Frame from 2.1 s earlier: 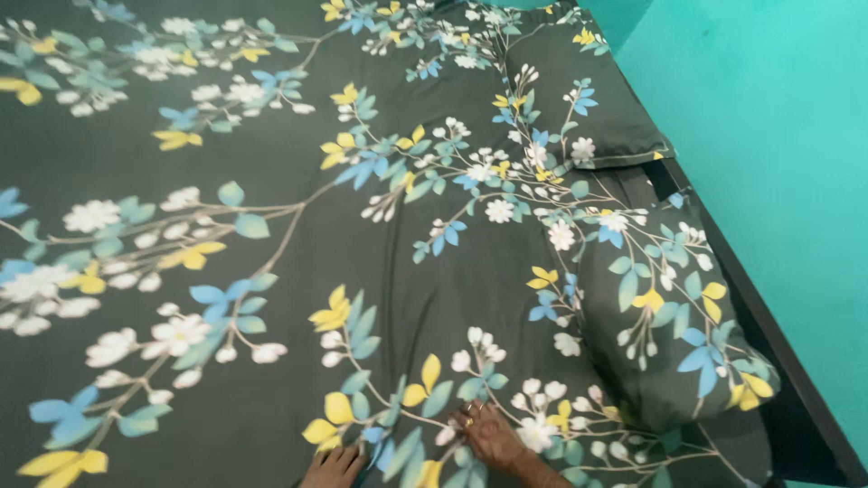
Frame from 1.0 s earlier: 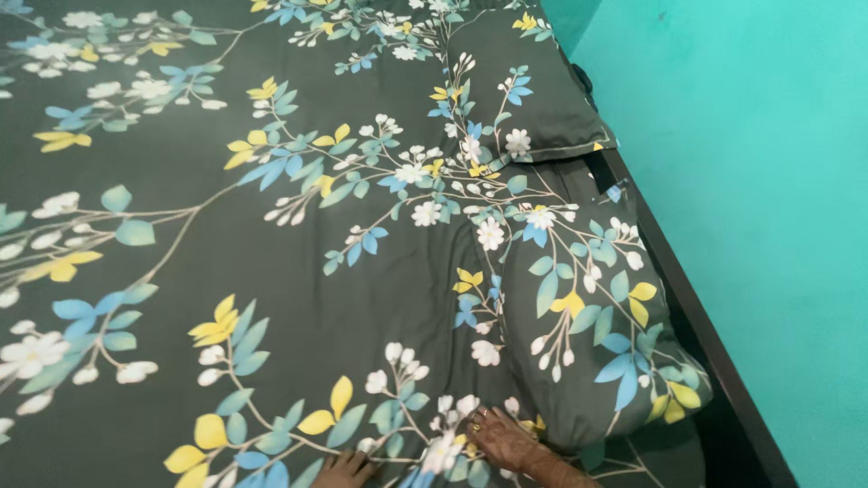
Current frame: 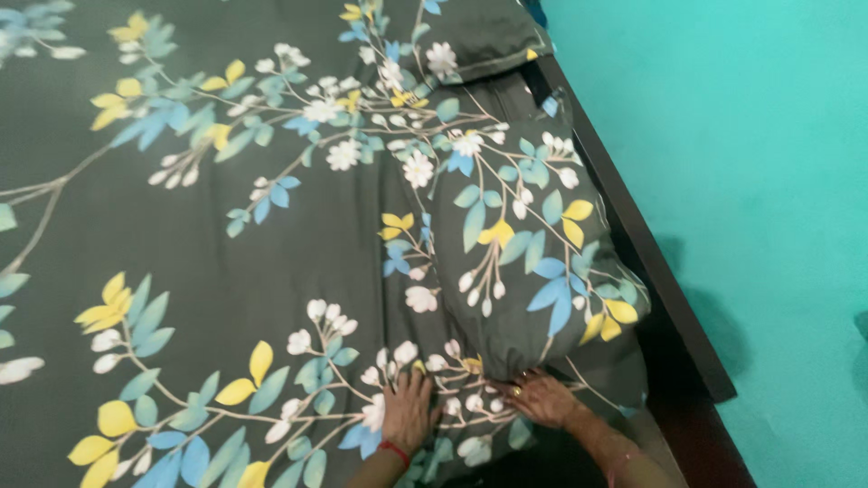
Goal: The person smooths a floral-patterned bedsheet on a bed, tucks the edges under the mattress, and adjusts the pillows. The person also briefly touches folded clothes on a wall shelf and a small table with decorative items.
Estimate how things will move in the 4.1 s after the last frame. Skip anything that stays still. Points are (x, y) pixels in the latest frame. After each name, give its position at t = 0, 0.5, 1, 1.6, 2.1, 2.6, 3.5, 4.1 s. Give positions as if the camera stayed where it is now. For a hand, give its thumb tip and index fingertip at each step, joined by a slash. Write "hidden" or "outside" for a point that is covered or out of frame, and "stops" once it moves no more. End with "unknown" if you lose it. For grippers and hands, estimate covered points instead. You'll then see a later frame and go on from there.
dark floral bedsheet: (64, 180) (185, 221) (186, 217) (179, 212) (179, 223) (108, 203) (38, 191) (29, 186)
dark floral pillow: (529, 247) (529, 247) (529, 247) (529, 247) (529, 247) (518, 235) (566, 195) (566, 195)
left hand: (443, 408)/(426, 376) (486, 427)/(484, 399) (529, 417)/(513, 386) (531, 386)/(526, 377) (564, 396)/(559, 389) (489, 393)/(493, 374) (236, 460)/(203, 427) outside
right hand: (510, 404)/(497, 385) (576, 386)/(571, 359) (580, 358)/(607, 338) (590, 341)/(595, 336) (617, 353)/(615, 346) (591, 306)/(604, 298) (332, 421)/(326, 381) outside/(177, 469)

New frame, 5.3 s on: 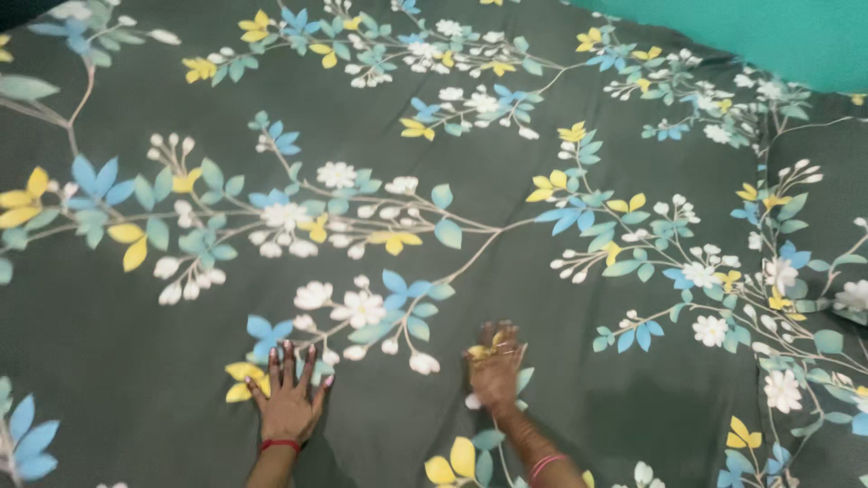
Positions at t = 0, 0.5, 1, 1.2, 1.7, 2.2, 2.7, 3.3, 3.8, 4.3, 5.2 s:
dark floral bedsheet: (498, 230) (514, 245) (529, 261) (524, 260) (500, 243) (506, 233) stops
left hand: (328, 375)/(313, 339) (276, 262)/(258, 236) (284, 168)/(273, 149) (288, 162)/(272, 149) (376, 277)/(364, 249) outside/(575, 472) (560, 445)/(562, 399) (419, 315)/(401, 252) (241, 244)/(207, 180) (461, 269)/(433, 197) outside
right hand: (467, 350)/(487, 319) (396, 277)/(412, 252) (418, 170)/(437, 154) (286, 243)/(289, 210) (508, 352)/(538, 333) outside outside/(681, 484) (505, 338)/(542, 291) (287, 290)/(320, 221) (551, 280)/(591, 229) outside

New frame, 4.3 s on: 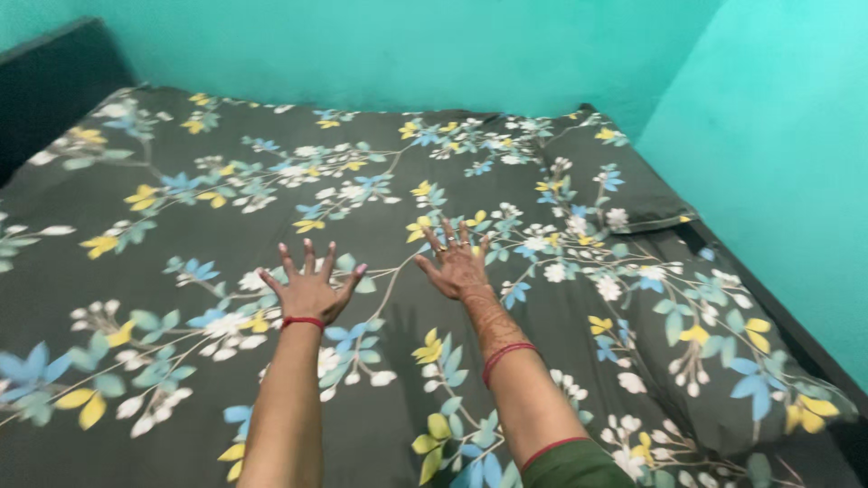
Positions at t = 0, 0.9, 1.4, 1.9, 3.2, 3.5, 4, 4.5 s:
left hand: (362, 273)/(330, 245) (638, 355)/(615, 302) (590, 382)/(567, 326) (396, 356)/(361, 308) outside/(838, 408) outside outside outside
right hand: (416, 260)/(425, 227) (674, 329)/(697, 302) (624, 371)/(648, 342) (434, 366)/(450, 327) outside outside outside outside

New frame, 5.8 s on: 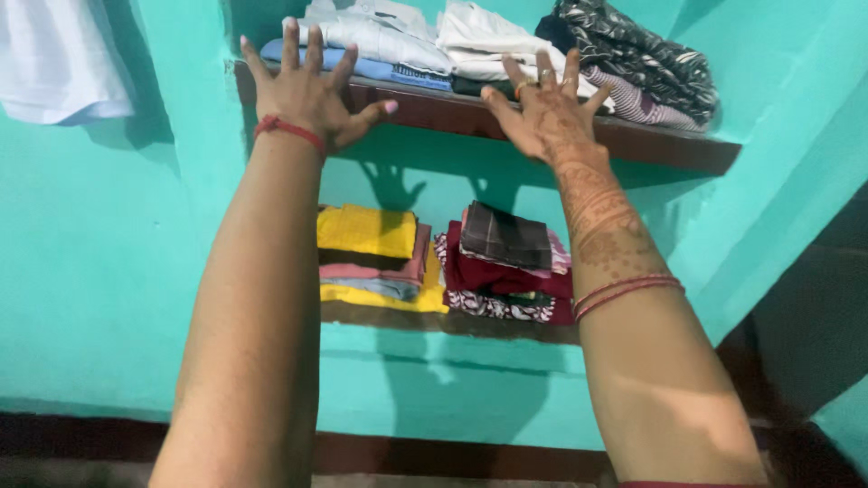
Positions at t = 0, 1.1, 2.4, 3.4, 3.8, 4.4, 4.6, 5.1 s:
left hand: (390, 109)/(351, 41) outside (721, 78)/(692, 19) (474, 77)/outside (363, 132)/(314, 59) (417, 236)/(382, 188) (479, 257)/(450, 210) (599, 300)/(569, 251)
right hand: (486, 98)/(507, 61) (385, 7)/outside (743, 68)/(777, 33) (499, 91)/(530, 56) (376, 131)/(398, 92) (434, 231)/(447, 199) (498, 243)/(512, 213) (623, 283)/(638, 258)

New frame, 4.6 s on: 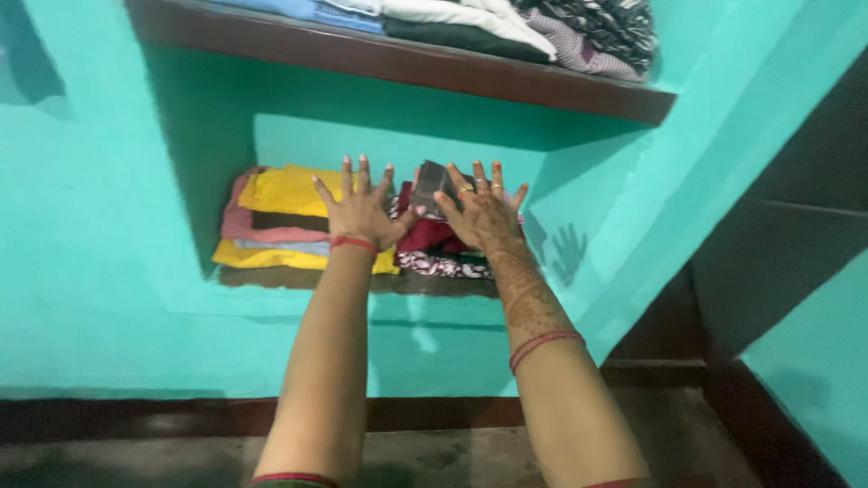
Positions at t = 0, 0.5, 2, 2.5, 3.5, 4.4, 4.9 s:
left hand: (418, 213)/(388, 166) (538, 253)/(511, 205) outside unknown
right hand: (436, 198)/(452, 167) (561, 235)/(577, 210) outside unknown

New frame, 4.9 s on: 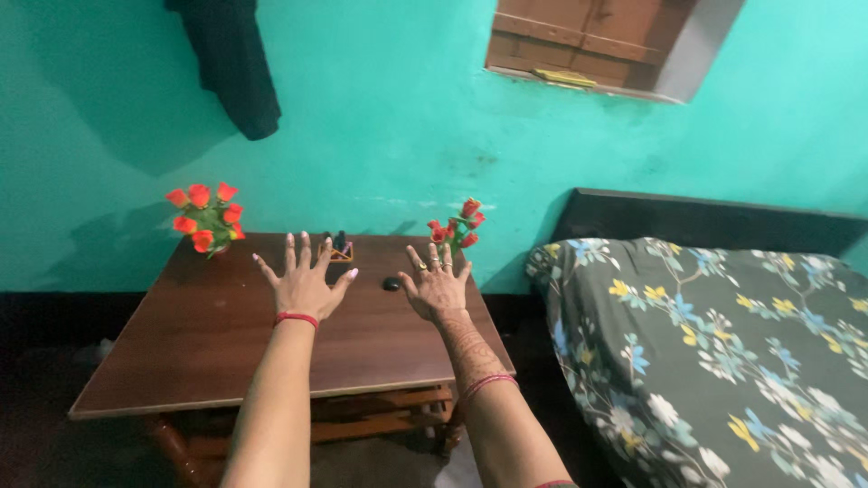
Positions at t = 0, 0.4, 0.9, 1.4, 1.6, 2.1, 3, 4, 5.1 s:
left hand: (353, 275)/(327, 239) (282, 256)/(254, 225) (163, 242)/(127, 210) (264, 219)/(233, 184) (324, 221)/(302, 186) (428, 243)/(414, 208) (346, 263)/(330, 226) (234, 321)/(205, 290) (488, 343)/(476, 307)
right hand: (401, 277)/(411, 245) (328, 259)/(339, 230) (208, 258)/(219, 227) (291, 228)/(299, 202) (346, 225)/(354, 201) (440, 241)/(453, 220) (370, 263)/(384, 240) (267, 320)/(278, 293) (521, 349)/(535, 329)

